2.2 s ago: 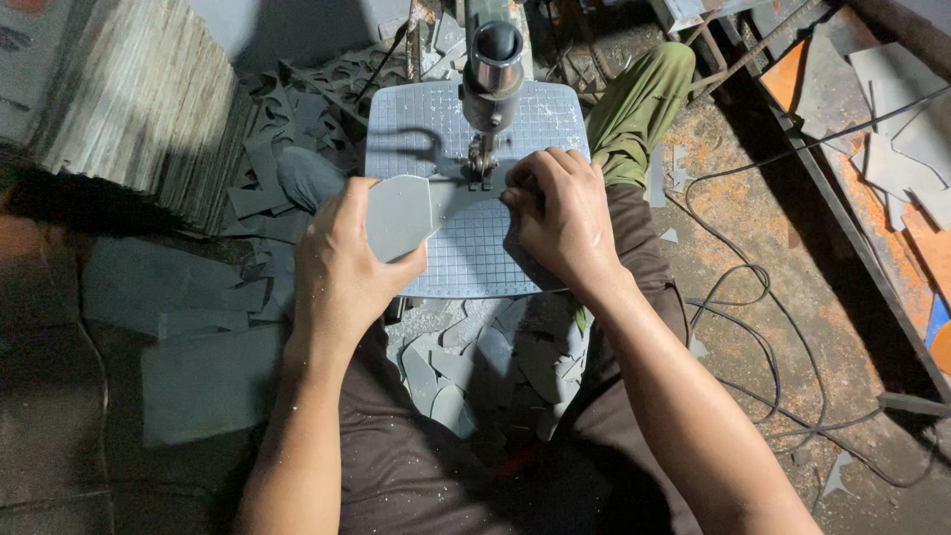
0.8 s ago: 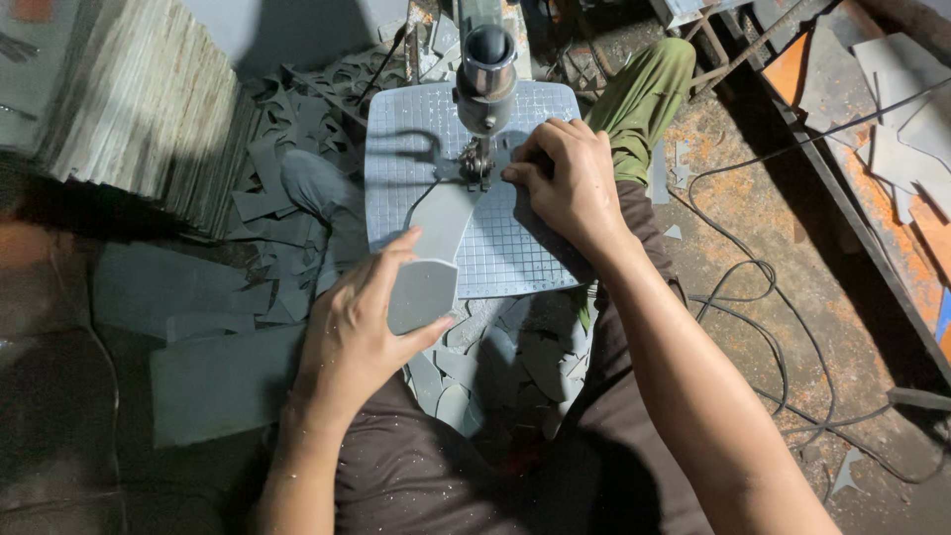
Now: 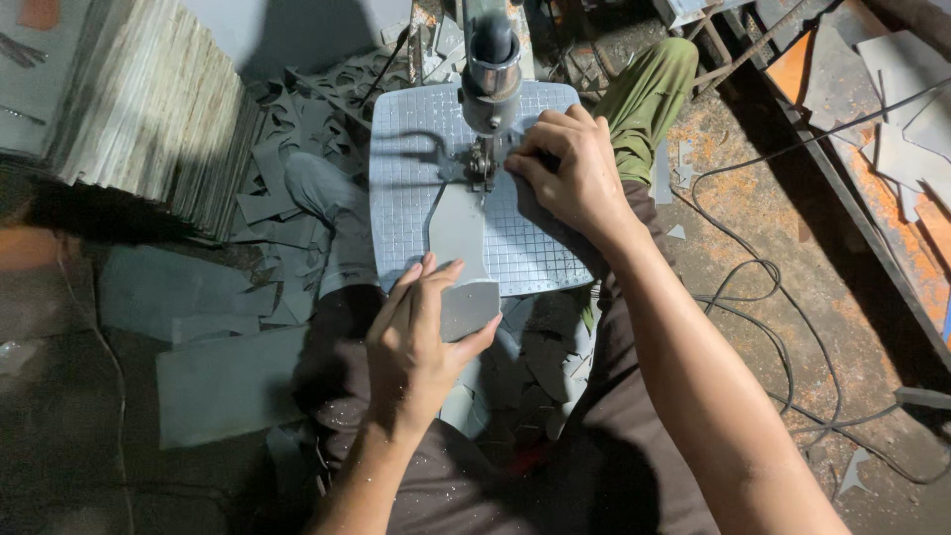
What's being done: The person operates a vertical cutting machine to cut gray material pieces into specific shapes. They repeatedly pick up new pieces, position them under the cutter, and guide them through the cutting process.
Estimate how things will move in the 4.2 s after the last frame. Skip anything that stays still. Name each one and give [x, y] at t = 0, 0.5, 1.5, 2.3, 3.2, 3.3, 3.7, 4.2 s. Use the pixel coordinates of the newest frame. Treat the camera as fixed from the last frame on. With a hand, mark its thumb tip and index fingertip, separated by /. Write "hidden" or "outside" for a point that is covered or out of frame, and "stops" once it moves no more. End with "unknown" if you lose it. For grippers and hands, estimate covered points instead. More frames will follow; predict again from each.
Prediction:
long gray shaped sheet piece: [458, 235] [468, 233] [466, 227] [463, 222] [460, 216] [461, 216] [452, 215] [472, 239]
small gray polygonal piece: [467, 309] [496, 309] [487, 297] [480, 289] [473, 280] [474, 280] [460, 278] [403, 323]
left hand: [493, 311]/[451, 270] [519, 302]/[477, 274] [517, 294]/[473, 269] [510, 286]/[463, 256] [509, 281]/[457, 245] [511, 280]/[457, 245] [498, 276]/[445, 246] [462, 309]/[404, 277]
right hand: [510, 166]/[525, 159] [519, 170]/[520, 156] [524, 165]/[517, 149] [529, 163]/[510, 138] [529, 166]/[508, 135] [529, 166]/[508, 135] [527, 168]/[516, 128] [546, 213]/[541, 176]

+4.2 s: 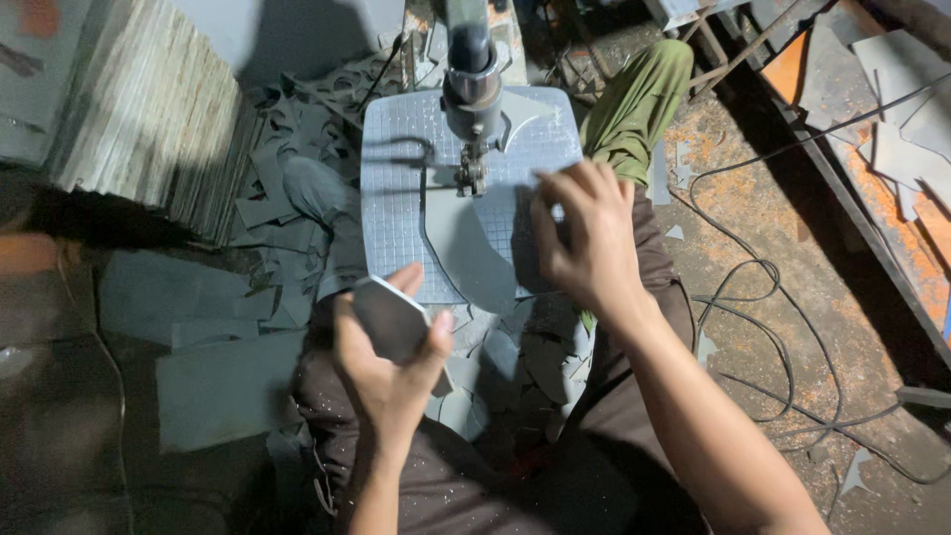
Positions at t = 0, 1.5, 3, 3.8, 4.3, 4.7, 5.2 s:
long gray shaped sheet piece: [464, 238] [477, 268] [503, 285] [502, 259] stops
left hand: [453, 309]/[395, 276] [479, 310]/[457, 202] [486, 329]/[470, 296] [510, 352]/[490, 276] [513, 349]/[492, 274] stops
right hand: [540, 212]/[535, 174] [528, 267]/[546, 255] [528, 278]/[529, 232] [517, 243]/[509, 201] [519, 240]/[509, 199] stops

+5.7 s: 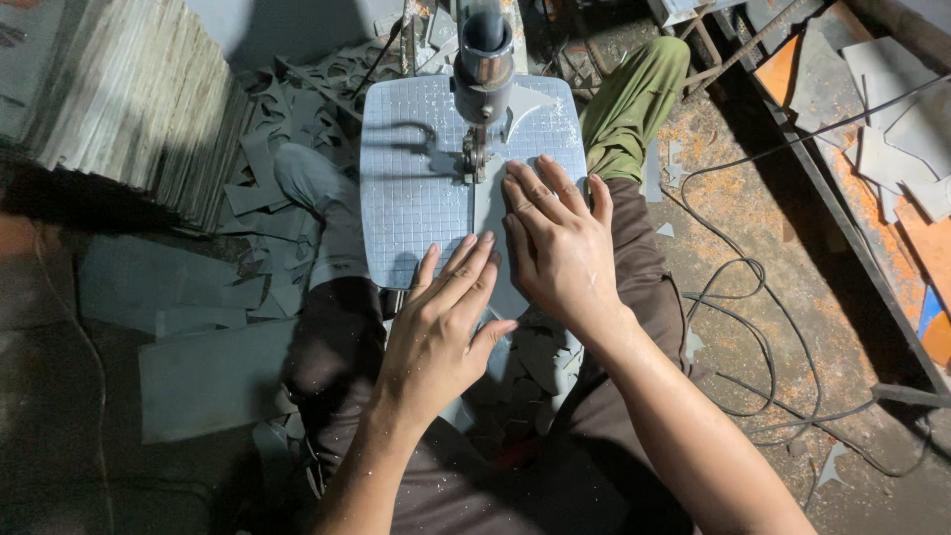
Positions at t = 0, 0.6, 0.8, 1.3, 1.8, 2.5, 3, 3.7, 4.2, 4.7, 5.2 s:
long gray shaped sheet piece: [501, 239] [502, 237] [502, 235] [503, 232] [503, 228] [503, 222] [503, 218] [504, 215] stops
left hand: [512, 327]/[493, 259] [515, 321]/[495, 257] [516, 320]/[495, 254] [515, 317]/[497, 250] [516, 312]/[499, 241] [512, 307]/[501, 239] [510, 305]/[500, 242] [505, 299]/[498, 233] [505, 295]/[499, 230] [514, 290]/[499, 216] [512, 287]/[470, 213]
right hand: [517, 222]/[508, 182] [517, 218]/[509, 180] [515, 217]/[510, 179] [517, 212]/[511, 175] [514, 206]/[509, 171] [512, 202]/[509, 165] [514, 197]/[510, 161] [509, 196]/[510, 155] [510, 190]/[510, 154] [516, 275]/[518, 179] [512, 278]/[519, 176]

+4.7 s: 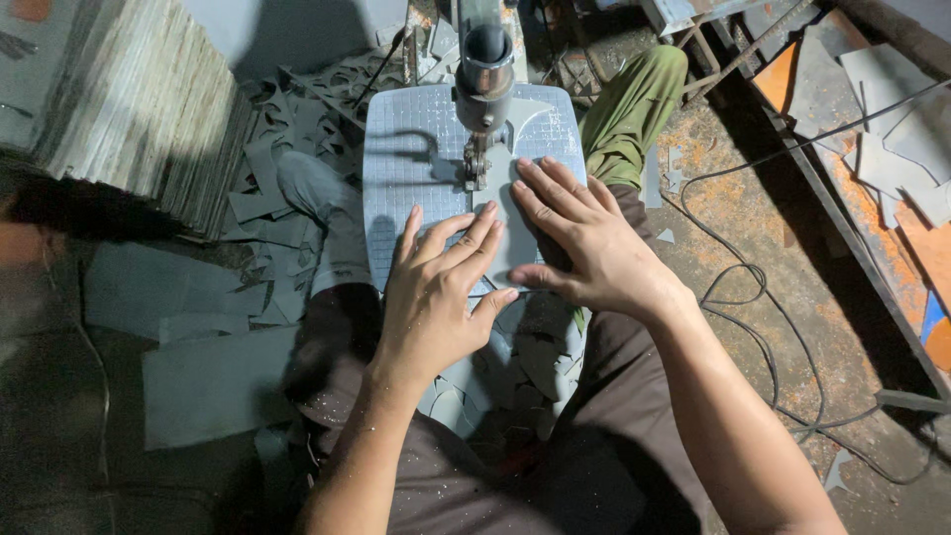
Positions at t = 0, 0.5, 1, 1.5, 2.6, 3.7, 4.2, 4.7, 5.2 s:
left hand: [514, 294]/[499, 220] [512, 292]/[469, 217] [516, 291]/[480, 239] [515, 283]/[477, 232] [514, 276]/[478, 223] [511, 273]/[474, 220] [517, 279]/[475, 229] [514, 283]/[475, 233] [508, 246]/[466, 208]
right hand: [516, 279]/[518, 184] [512, 282]/[518, 181] [514, 282]/[521, 177] [515, 275]/[519, 174] [514, 270]/[517, 168] [512, 269]/[517, 177] [515, 273]/[516, 185] [530, 263]/[522, 200] [512, 161]/[498, 141]

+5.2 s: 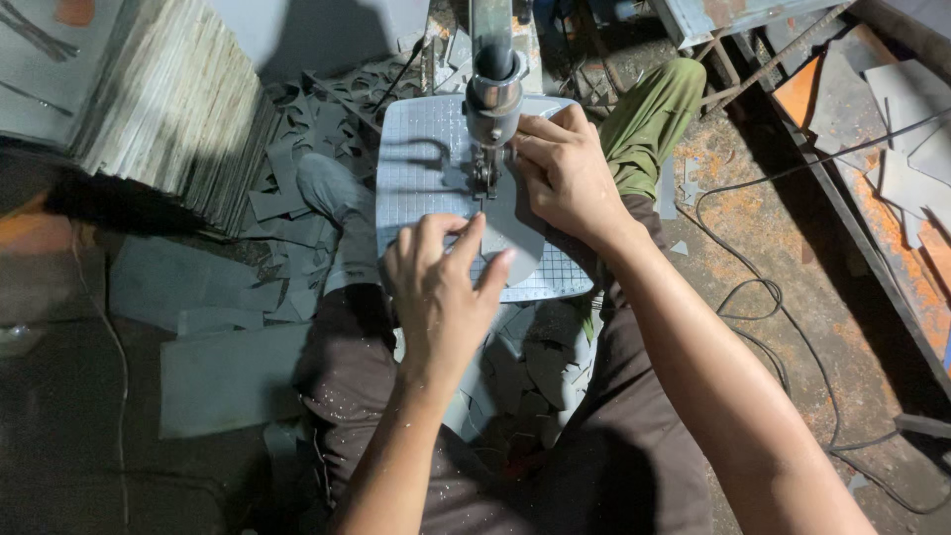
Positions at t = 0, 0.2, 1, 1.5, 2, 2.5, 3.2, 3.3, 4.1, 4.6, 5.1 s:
long gray shaped sheet piece: [511, 211] [511, 208] [509, 215] [510, 214] [512, 212] [504, 212] [505, 217] [504, 218] [519, 213] [519, 262] [500, 259]
left hand: [516, 253]/[476, 214] [532, 269]/[477, 219] [536, 292]/[468, 233] [534, 287]/[479, 234] [533, 285]/[480, 242] [499, 289]/[460, 234] [529, 272]/[467, 229] [528, 273]/[466, 231] [548, 273]/[484, 222] [554, 339]/[501, 283] [454, 310]/[447, 269]
right hand: [523, 169]/[510, 150] [523, 173]/[511, 148] [528, 155]/[510, 138] [519, 160]/[502, 138] [523, 158]/[508, 145] [524, 164]/[513, 131] [515, 167]/[512, 143] [513, 169]/[512, 150] [527, 153]/[510, 139] [526, 215]/[506, 186] [552, 232]/[566, 201]

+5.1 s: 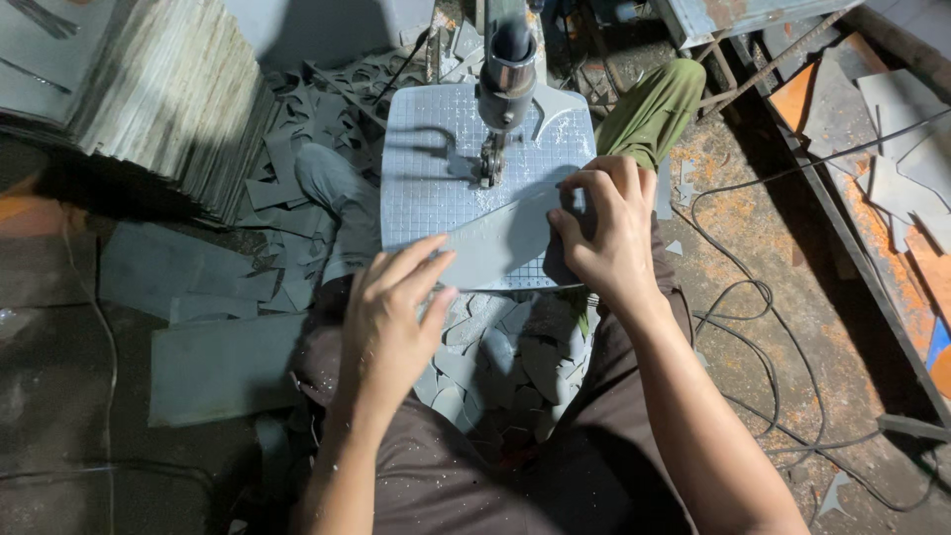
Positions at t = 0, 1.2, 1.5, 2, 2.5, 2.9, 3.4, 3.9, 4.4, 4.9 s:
long gray shaped sheet piece: [502, 241] [510, 243] [504, 238] [505, 224] [503, 225] [503, 225] [503, 224] [507, 219] stops
left hand: [454, 291]/[449, 248] [493, 260]/[470, 206] [494, 258]/[468, 208] [493, 248]/[467, 198] [494, 246]/[468, 196] [495, 245]/[467, 197] [497, 243]/[469, 196] [503, 240]/[473, 194] [505, 230]/[477, 188] [506, 225]/[477, 188]
right hand: [554, 217]/[569, 186] [554, 262]/[559, 193] [541, 243]/[552, 180] [527, 275]/[530, 215] [523, 275]/[532, 214] [523, 273]/[530, 212] [522, 271]/[530, 212] [525, 267]/[534, 205] [530, 255]/[535, 197] [528, 251]/[536, 194]

